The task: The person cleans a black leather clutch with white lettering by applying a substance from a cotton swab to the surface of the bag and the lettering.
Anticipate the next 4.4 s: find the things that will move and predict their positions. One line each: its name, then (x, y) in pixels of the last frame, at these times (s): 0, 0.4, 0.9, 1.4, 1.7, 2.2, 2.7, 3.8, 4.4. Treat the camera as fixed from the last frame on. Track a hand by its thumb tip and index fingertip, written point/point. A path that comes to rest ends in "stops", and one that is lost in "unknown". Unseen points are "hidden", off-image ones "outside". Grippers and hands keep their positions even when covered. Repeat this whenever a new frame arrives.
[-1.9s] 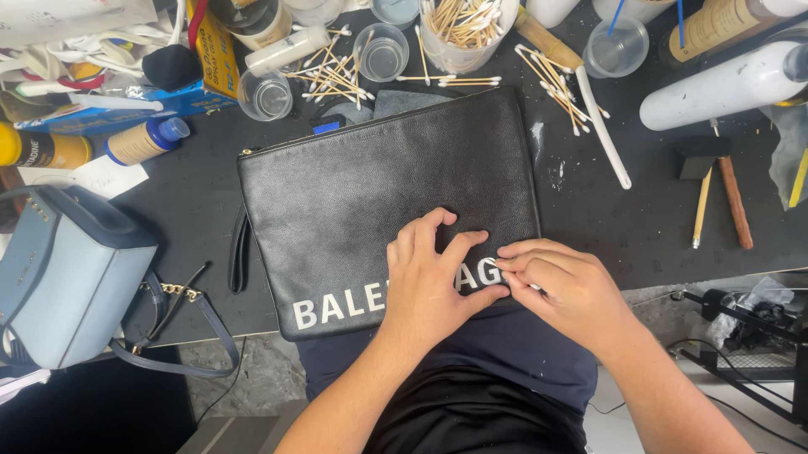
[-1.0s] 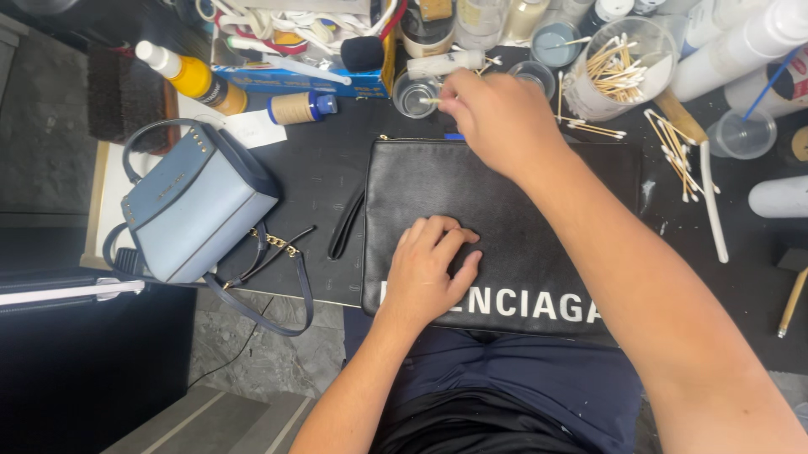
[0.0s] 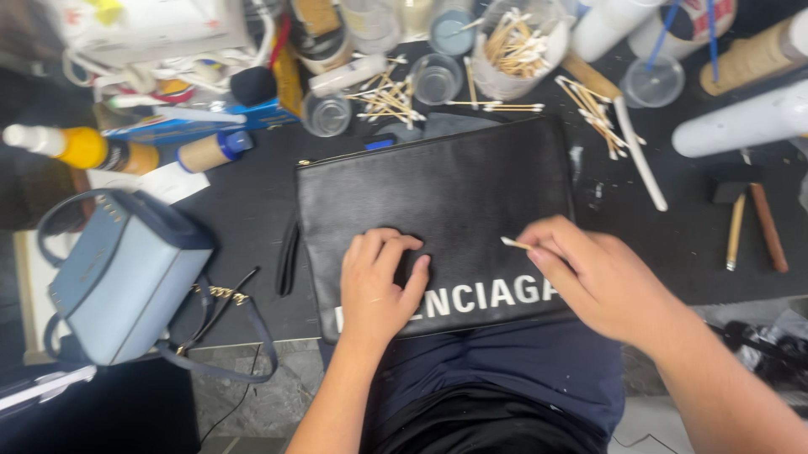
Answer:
wooden cotton swab: (525, 247) (549, 279) (542, 279) (543, 274) (541, 273) (543, 274) (539, 273) (530, 275) (540, 274)
left hand: (426, 258)/(417, 243) (545, 299)/(533, 251) (544, 299)/(530, 251) stops
right hand: (530, 254)/(525, 242) (557, 288)/(559, 279) (547, 289)/(549, 279) (552, 282)/(550, 271) (550, 280)/(549, 269) (554, 280)/(552, 269) (550, 285)/(546, 270) (541, 291)/(536, 276) (548, 283)/(545, 271)

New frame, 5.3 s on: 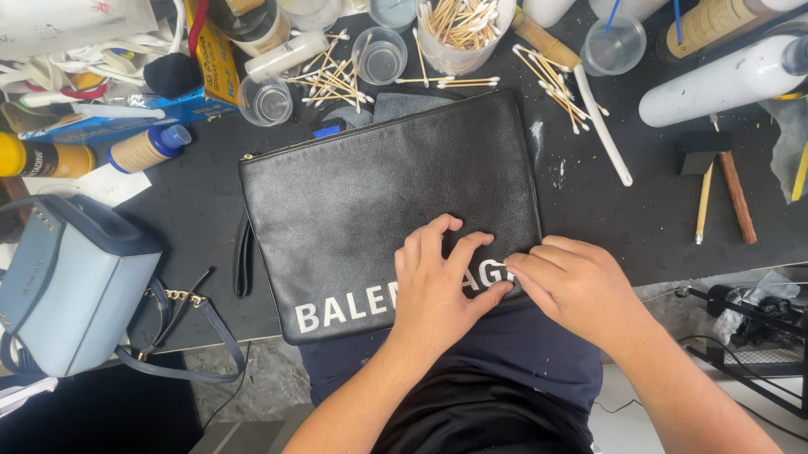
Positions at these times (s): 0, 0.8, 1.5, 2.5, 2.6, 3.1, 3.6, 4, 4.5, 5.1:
wooden cotton swab: (505, 265) (494, 273) (493, 265) (492, 264) (492, 273) (491, 271) (492, 272) (495, 266) (498, 257) (379, 160)
left hand: (508, 290)/(488, 240) (505, 287)/(489, 237) (508, 286)/(486, 236) (507, 289)/(487, 239) (507, 287)/(487, 237) (506, 287)/(489, 237) (508, 288)/(488, 238) (507, 289)/(488, 237) (483, 298)/(467, 248) (366, 186)/(358, 187)
right hand: (515, 278)/(511, 262) (505, 284)/(498, 270) (504, 277)/(499, 261) (504, 277)/(499, 262) (503, 281)/(498, 266) (503, 280)/(496, 265) (502, 284)/(494, 269) (504, 272)/(506, 263) (502, 263)/(498, 255) (531, 204)/(540, 182)

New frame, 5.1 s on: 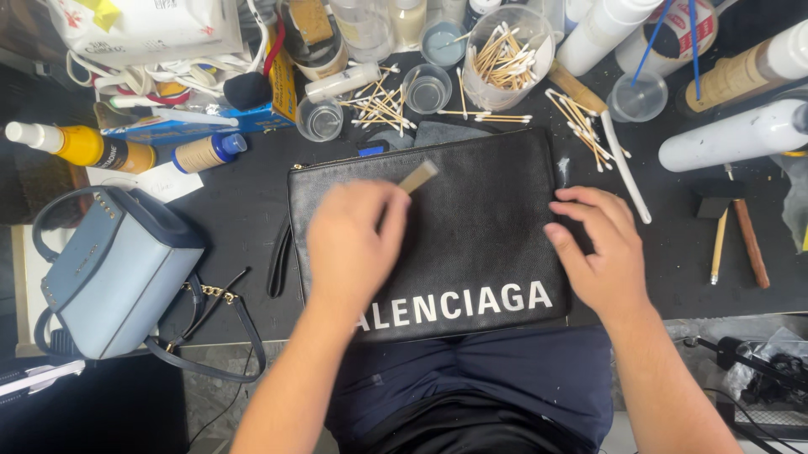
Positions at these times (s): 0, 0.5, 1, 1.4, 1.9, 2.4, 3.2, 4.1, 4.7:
wooden cotton swab: hidden hidden hidden hidden (352, 147) (313, 106) (346, 123) (517, 268) (511, 266)
left hand: (402, 201)/(395, 202) (485, 64)/(486, 51) (516, 46)/(524, 41) (475, 211)/(473, 199) (257, 194)/(239, 183) (268, 193)/(259, 195) (275, 235)/(268, 200) (503, 309)/(480, 236) (505, 309)/(484, 234)
right hand: (547, 230)/(556, 211) (583, 254)/(559, 224) (576, 242)/(557, 229) (547, 231)/(565, 208) (353, 149)/(356, 144) (316, 112)/(319, 109) (348, 130)/(352, 126) (515, 273)/(515, 264) (509, 276)/(511, 267)

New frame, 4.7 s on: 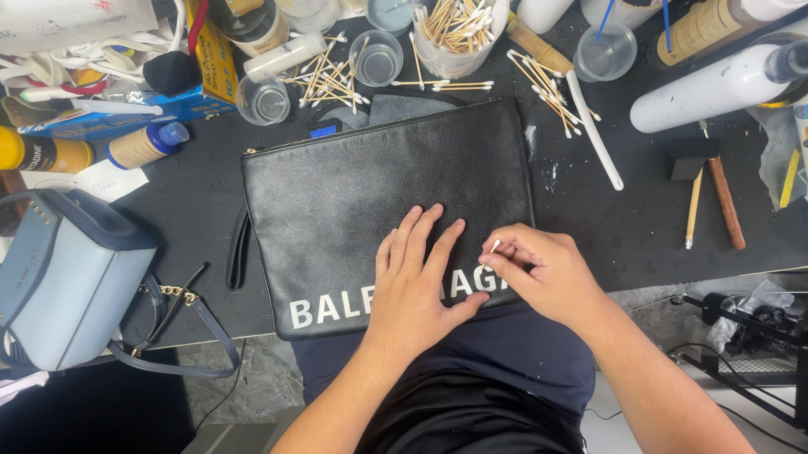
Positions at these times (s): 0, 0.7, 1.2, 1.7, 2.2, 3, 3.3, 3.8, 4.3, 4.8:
black leather clutch with white lettering: (390, 218) (390, 218) (388, 217) (391, 218) (392, 217) (392, 217) (392, 217) (392, 215) (409, 219) (420, 219)
wooden cotton swab: (490, 253) (489, 254) (489, 254) (487, 261) (481, 265) (483, 256) (483, 264) (480, 264) (412, 168) (265, 90)
right hand: (488, 264)/(490, 254) (485, 263)/(488, 253) (487, 263)/(487, 255) (483, 267)/(485, 258) (480, 269)/(480, 259) (477, 265)/(485, 253) (475, 270)/(483, 257) (475, 271)/(482, 260) (418, 176)/(427, 167) (260, 86)/(271, 88)

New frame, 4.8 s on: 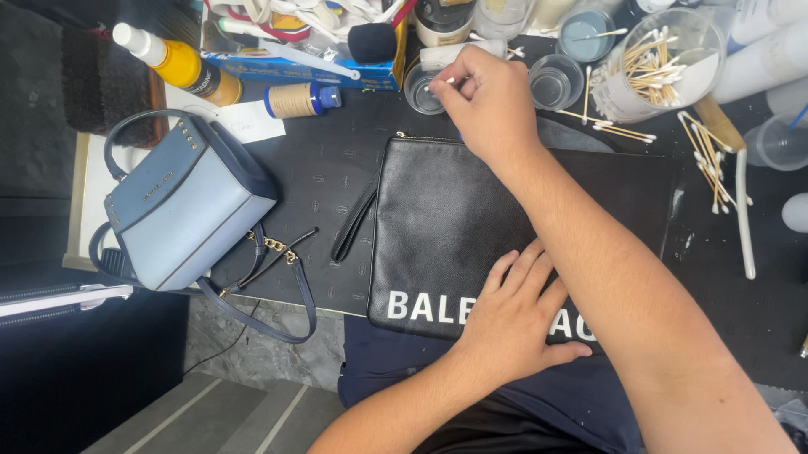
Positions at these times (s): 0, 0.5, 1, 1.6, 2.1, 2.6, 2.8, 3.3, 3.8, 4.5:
wooden cotton swab: (439, 84) (485, 109) (611, 309) (602, 305) (602, 301) (602, 301) (600, 304) stops
left hand: (587, 355)/(573, 269) (588, 351)/(578, 260) (589, 354)/(586, 266) stops
right hand: (437, 80)/(445, 85) (487, 111)/(496, 100) (610, 314)/(609, 306) (595, 312)/(598, 306) stops

